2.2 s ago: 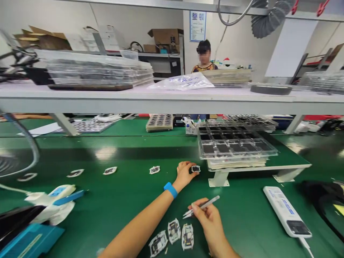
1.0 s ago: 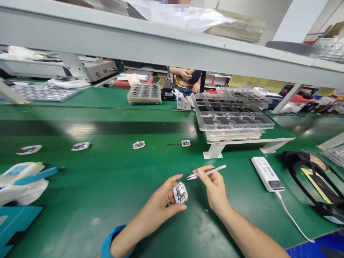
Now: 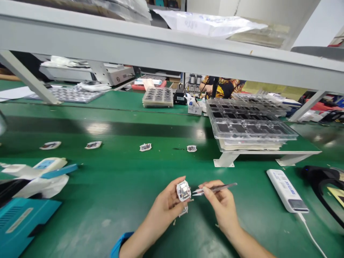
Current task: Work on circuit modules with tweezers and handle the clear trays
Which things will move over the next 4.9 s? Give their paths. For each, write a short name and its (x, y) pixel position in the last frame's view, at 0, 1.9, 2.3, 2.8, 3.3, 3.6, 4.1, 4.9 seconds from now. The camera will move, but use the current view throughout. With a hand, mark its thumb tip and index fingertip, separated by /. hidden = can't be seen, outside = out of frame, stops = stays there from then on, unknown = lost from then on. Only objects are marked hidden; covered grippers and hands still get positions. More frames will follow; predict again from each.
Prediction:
metal tweezers: (215, 188) hidden (215, 198) (214, 193) (215, 190) (212, 190) (217, 220) (213, 196)
white circuit module: (183, 191) hidden hidden hidden hidden hidden (216, 150) (216, 150)
white circuit module: (183, 211) (183, 211) (185, 206) (182, 203) (190, 202) (191, 204) (186, 206) (187, 208)
left hand: (188, 202)/(186, 179) (218, 155)/(218, 150) (186, 220)/(186, 189) (196, 214)/(187, 196) (188, 197)/(192, 193) (189, 195)/(194, 199) (189, 194)/(190, 200) (191, 198)/(190, 207)
right hand: (205, 188)/(204, 188) (205, 222)/(201, 216) (201, 198)/(201, 197) (204, 193)/(205, 190) (200, 192)/(201, 191) (198, 193)/(200, 193) (195, 214)/(192, 214) (197, 200)/(197, 201)

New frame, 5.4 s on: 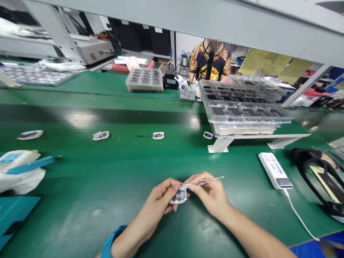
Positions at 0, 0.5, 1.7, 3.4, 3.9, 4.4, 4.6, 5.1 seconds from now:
white circuit module: (179, 194) (184, 192) (191, 190) hidden hidden hidden hidden hidden
white circuit module: hidden hidden hidden hidden (164, 203) (174, 192) (180, 193) (180, 196)

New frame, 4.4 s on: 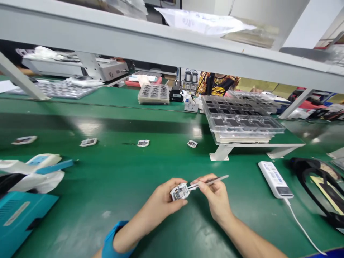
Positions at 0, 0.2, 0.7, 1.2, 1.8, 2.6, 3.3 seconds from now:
metal tweezers: (209, 182) (210, 183) (207, 182) (211, 201) (208, 186) (209, 188) (209, 193)
white circuit module: (180, 191) (186, 192) (186, 195) (183, 196) (184, 197) (184, 197) (183, 194)
left hand: (187, 203)/(187, 187) (191, 199)/(193, 182) (188, 185)/(193, 187) (188, 186)/(189, 191) (189, 187)/(190, 193) (189, 188)/(190, 192) (188, 189)/(189, 190)
right hand: (198, 184)/(200, 182) (197, 184)/(199, 182) (195, 186)/(196, 185) (191, 199)/(189, 200) (194, 189)/(194, 189) (193, 190)/(193, 191) (192, 191)/(192, 193)

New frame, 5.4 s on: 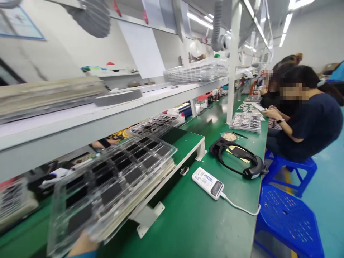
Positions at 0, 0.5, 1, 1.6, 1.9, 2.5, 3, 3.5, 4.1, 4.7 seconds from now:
metal tweezers: hidden (174, 203) (190, 188) (228, 160) (215, 162) (244, 152) (219, 146) (202, 184) outside hidden
empty clear plastic tray: (110, 183) (110, 183) (111, 179) (172, 156) (165, 168) (200, 141) (183, 150) (162, 171) (160, 173) (160, 173)
clear tray stack with circuit modules: (129, 203) (129, 203) (129, 203) (129, 203) (124, 202) (87, 221) outside hidden hidden hidden
white circuit module: hidden hidden hidden hidden hidden (104, 162) (86, 233) outside outside outside

